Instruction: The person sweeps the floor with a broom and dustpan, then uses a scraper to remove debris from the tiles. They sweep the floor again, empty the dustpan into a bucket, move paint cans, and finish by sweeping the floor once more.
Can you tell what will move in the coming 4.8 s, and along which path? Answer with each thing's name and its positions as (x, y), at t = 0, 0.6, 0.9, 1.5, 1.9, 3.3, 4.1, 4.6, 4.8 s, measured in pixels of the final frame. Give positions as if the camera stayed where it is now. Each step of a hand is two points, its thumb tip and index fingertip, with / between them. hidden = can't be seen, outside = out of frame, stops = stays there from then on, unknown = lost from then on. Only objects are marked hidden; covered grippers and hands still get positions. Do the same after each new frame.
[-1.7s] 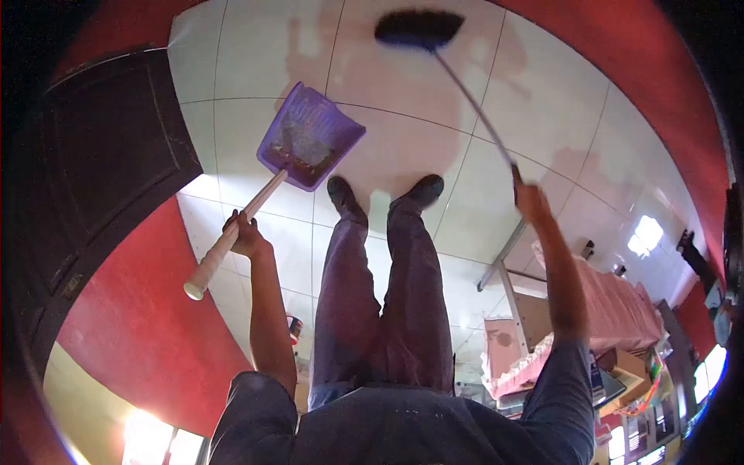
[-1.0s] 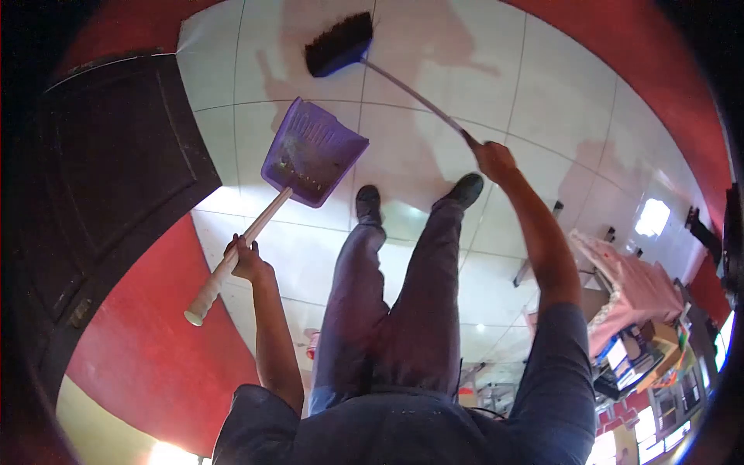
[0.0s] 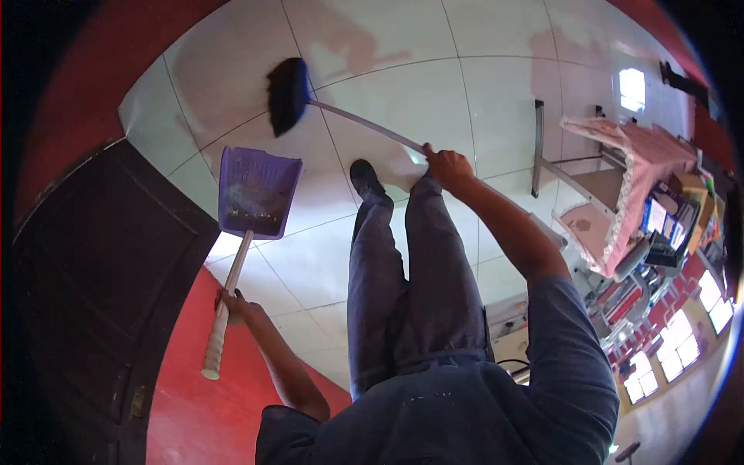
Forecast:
blue broom with black bristles: (328, 108) (500, 60) (512, 90) (577, 97) (502, 148) (481, 183) (443, 220) (364, 301) (360, 248)
purple long-handled dustpan: (258, 194) (322, 130) (404, 104) (430, 111) (410, 118) (348, 209) (318, 267) (302, 281) (286, 294)
left hand: (222, 290)/(220, 293) (251, 225)/(244, 226) (321, 168)/(310, 167) (382, 137)/(376, 134) (373, 141)/(365, 139) (325, 234)/(320, 237) (300, 292)/(297, 294) (295, 304)/(291, 306) (287, 319)/(285, 321)
right hand: (436, 161)/(433, 149) (544, 168)/(547, 159) (539, 185)/(542, 184) (592, 182)/(595, 160) (526, 234)/(530, 202) (504, 231)/(506, 212) (470, 256)/(470, 236) (427, 362)/(421, 344) (411, 293)/(406, 272)

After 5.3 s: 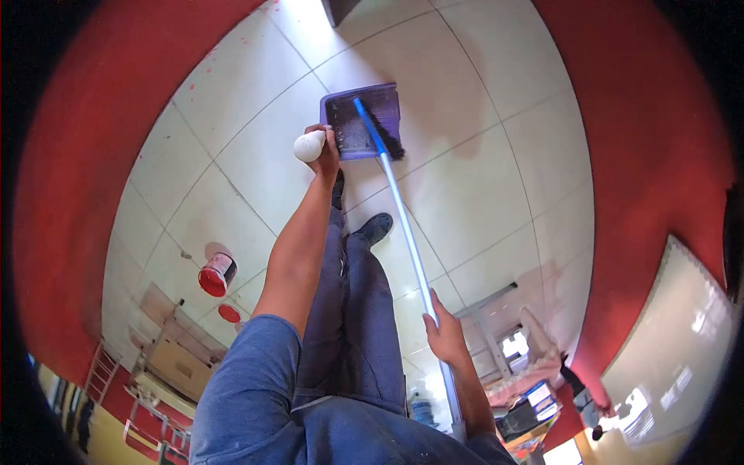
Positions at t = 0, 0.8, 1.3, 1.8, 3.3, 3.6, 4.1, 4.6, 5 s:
blue broom with black bristles: (399, 203) (400, 162) (399, 160) (301, 55) (414, 60) (395, 100) (445, 242) (453, 348) (466, 306)
purple long-handled dustpan: (358, 122) (278, 110) (251, 115) (169, 190) (163, 1) (234, 6) (310, 16) (485, 153) (526, 237)
left hand: (331, 128)/(324, 128) (256, 134)/(252, 135) (240, 133)/(237, 134) (150, 234)/(149, 233) (97, 64)/(94, 63) (131, 40)/(130, 39) outside (458, 28)/(460, 21) (552, 134)/(555, 120)
right hand: (429, 317)/(435, 292) (412, 242)/(412, 210) (388, 249)/(391, 218) (229, 128)/(238, 151) (363, 7)/(359, 12) (386, 73)/(400, 71) (435, 275)/(445, 273) (526, 404)/(509, 403) (520, 358)/(506, 368)

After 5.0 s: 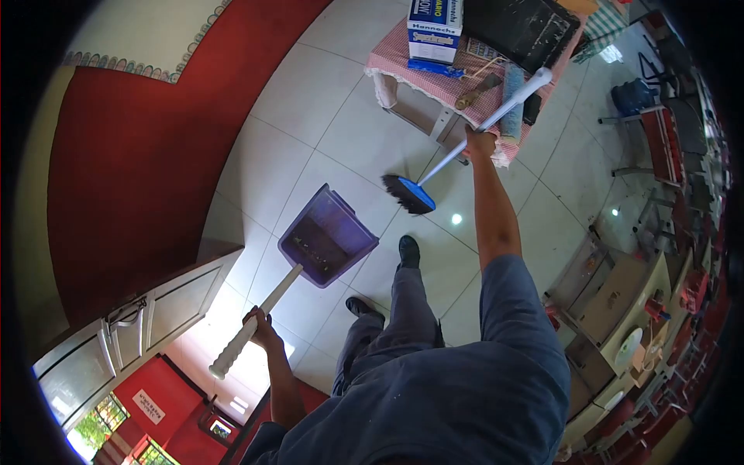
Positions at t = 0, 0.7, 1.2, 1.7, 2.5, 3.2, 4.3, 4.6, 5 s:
purple long-handled dustpan: (325, 237) (264, 272) (207, 381) (179, 402) (190, 456) outside outside outside outside
left hand: (259, 310)/(253, 312) (236, 325)/(237, 328) (209, 406)/(217, 412) (186, 415)/(188, 418) (240, 410)/(243, 405) (167, 381)/(164, 374) (192, 457)/(194, 452) (190, 448)/(193, 444) (188, 445)/(192, 442)
right hand: (468, 126)/(487, 135) (325, 212)/(321, 202) (236, 400)/(216, 396) (196, 406)/(195, 403) (181, 448)/(182, 450) outside (221, 464)/(223, 464) (222, 458)/(222, 457) (224, 454)/(225, 452)

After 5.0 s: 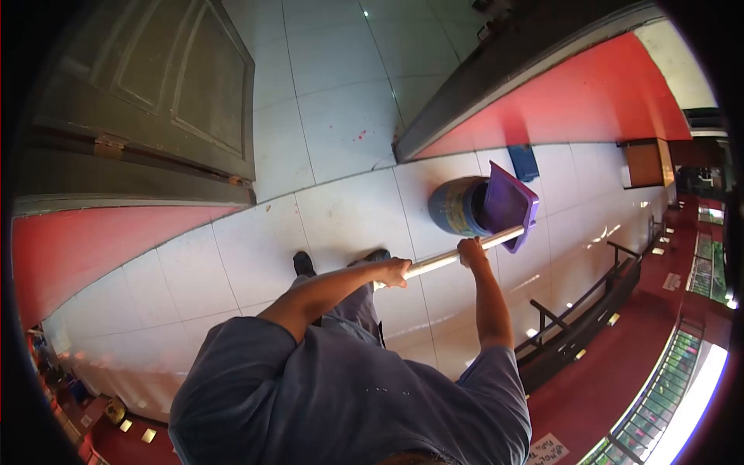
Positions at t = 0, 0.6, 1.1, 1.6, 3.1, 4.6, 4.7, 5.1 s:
purple long-handled dustpan: (509, 207) (514, 205) (438, 162) (344, 49) outside outside outside outside
left hand: (407, 287)/(406, 272) (406, 259)/(407, 237) (289, 123)/(294, 82) (317, 5)/outside outside outside outside outside
right hand: (464, 254)/(461, 252) (472, 239)/(468, 236) (410, 202)/(407, 193) (347, 108)/(348, 104) outside outside outside outside

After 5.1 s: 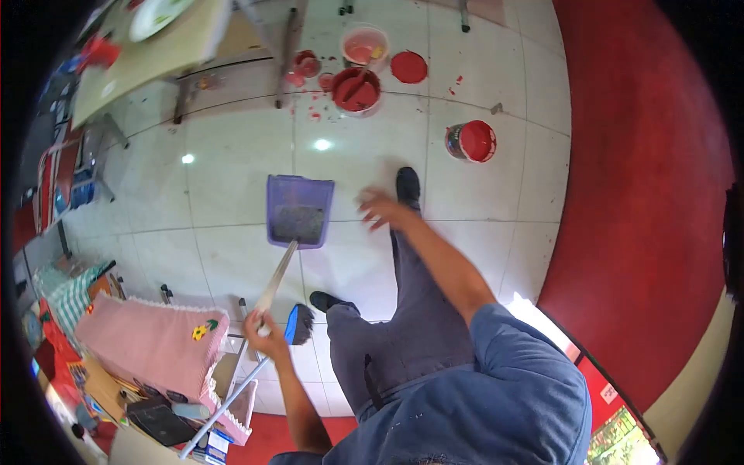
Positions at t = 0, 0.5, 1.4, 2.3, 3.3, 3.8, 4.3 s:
purple long-handled dustpan: (299, 212) (315, 186) (316, 185) (305, 187) (219, 365) (249, 427) (256, 439)
small red paint can: (471, 141) (471, 144) (448, 130) (414, 91) hidden hidden hidden
left hand: (266, 314)/(258, 312) (259, 292)/(240, 295) (271, 288)/(252, 300) (262, 303)/(241, 309) (254, 381)/(253, 386) (274, 435)/(276, 440) (285, 448)/(289, 453)
right hand: (365, 201)/(363, 198) (487, 153)/(483, 157) (453, 145)/(458, 140) (427, 110)/(425, 107) (206, 313)/(210, 314) (219, 449)/(223, 443) (205, 437)/(210, 431)

